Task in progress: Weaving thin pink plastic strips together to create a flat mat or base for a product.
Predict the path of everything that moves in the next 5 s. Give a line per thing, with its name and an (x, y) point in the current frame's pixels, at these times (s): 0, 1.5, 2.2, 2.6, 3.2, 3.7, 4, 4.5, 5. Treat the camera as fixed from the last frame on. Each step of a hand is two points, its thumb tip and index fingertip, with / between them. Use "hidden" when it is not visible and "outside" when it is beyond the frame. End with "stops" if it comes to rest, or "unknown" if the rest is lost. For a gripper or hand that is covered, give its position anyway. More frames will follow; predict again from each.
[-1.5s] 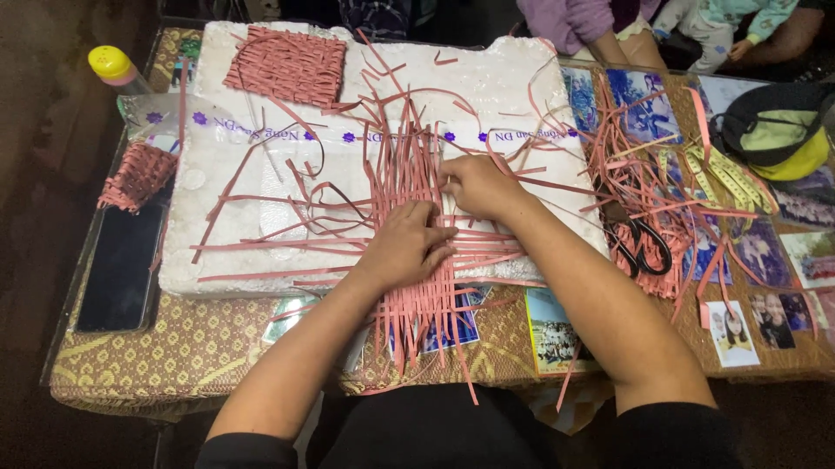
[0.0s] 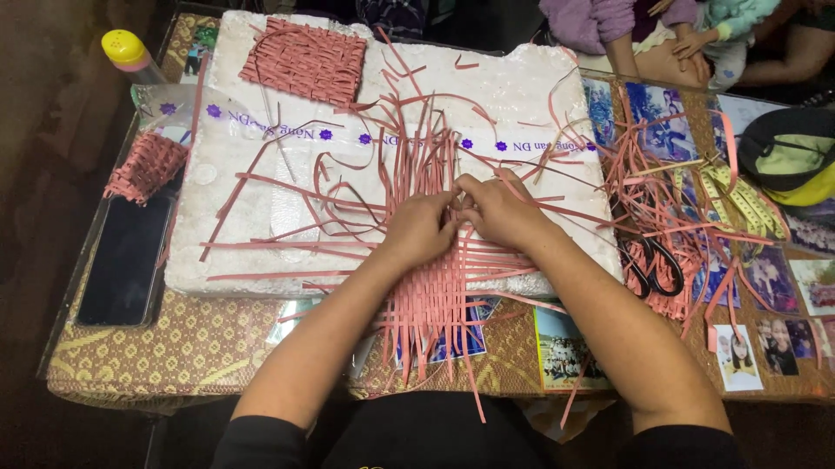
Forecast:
long pink plastic strip: (461, 276) (465, 267) (474, 268) (480, 264) (466, 256) (465, 253) (465, 250) (460, 254) (460, 257)
left hand: (453, 228)/(453, 215) (463, 231)/(456, 219) (469, 221)/(455, 221) (470, 224)/(457, 222) (473, 232)/(468, 207) (470, 234)/(467, 216) (467, 231)/(470, 214) (462, 229)/(461, 216) (457, 229)/(460, 215)
right hand: (463, 219)/(460, 202) (474, 208)/(493, 214) (530, 219)/(542, 218) (513, 195)/(518, 182) (470, 205)/(469, 199) (513, 213)/(519, 203) (524, 317)/(525, 309) (494, 332)/(487, 328) (459, 337)/(456, 344)

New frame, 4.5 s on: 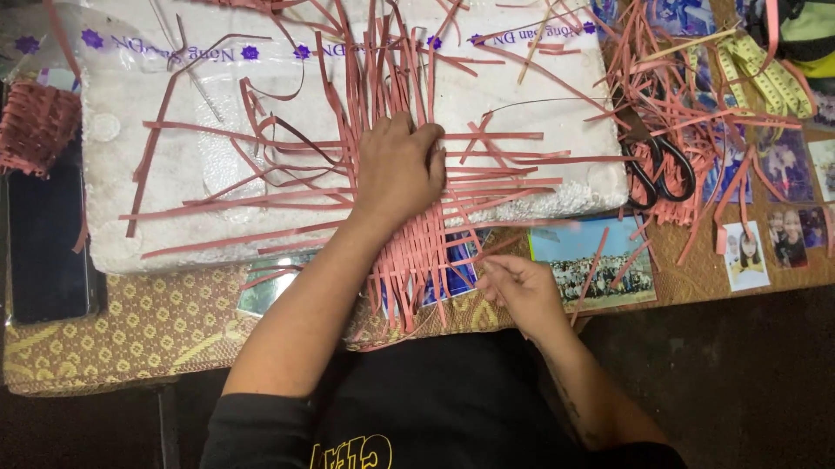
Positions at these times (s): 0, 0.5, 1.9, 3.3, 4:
left hand: (441, 155)/(438, 139) (434, 156)/(437, 138) (431, 145)/(435, 129) (413, 180)/(392, 163) (396, 162)/(380, 132)
right hand: (488, 269)/(481, 264) (451, 276)/(448, 284) (465, 203)/(449, 177) (435, 200)/(452, 197) (415, 158)/(409, 119)

